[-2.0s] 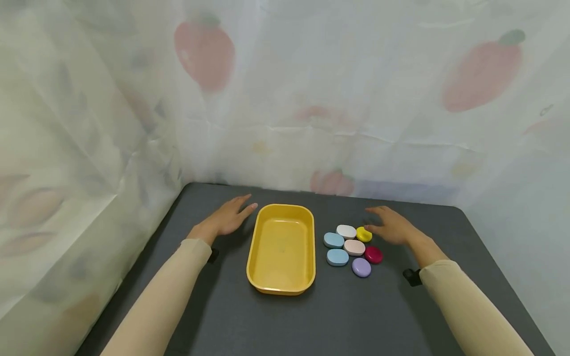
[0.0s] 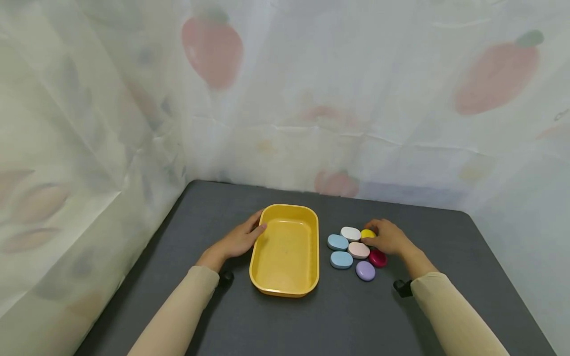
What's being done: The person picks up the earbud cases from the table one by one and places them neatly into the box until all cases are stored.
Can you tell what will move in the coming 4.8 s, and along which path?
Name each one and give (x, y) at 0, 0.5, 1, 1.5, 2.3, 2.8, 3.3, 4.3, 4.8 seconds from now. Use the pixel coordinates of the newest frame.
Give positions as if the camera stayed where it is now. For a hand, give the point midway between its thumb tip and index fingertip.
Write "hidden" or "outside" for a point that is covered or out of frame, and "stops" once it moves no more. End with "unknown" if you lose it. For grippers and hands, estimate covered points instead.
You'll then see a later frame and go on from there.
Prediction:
yellow round earbud case: (368, 236) (367, 236) (369, 237) (371, 235) (371, 232) (364, 226) (356, 222) (343, 219) (338, 217)
right hand: (358, 236) (358, 236) (360, 237) (363, 236) (362, 232) (356, 228) (347, 224) (333, 221) (326, 219)

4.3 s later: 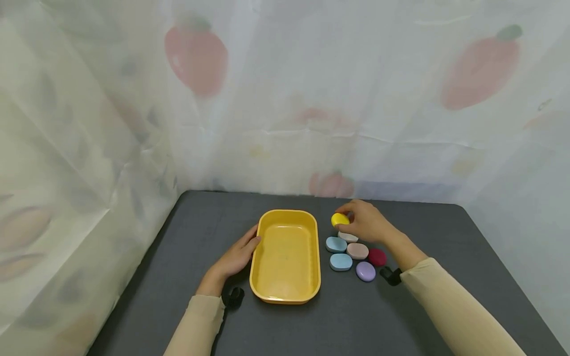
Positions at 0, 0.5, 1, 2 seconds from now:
yellow round earbud case: (340, 221) (335, 219) (329, 219) (320, 218)
right hand: (330, 223) (324, 222) (318, 222) (308, 221)

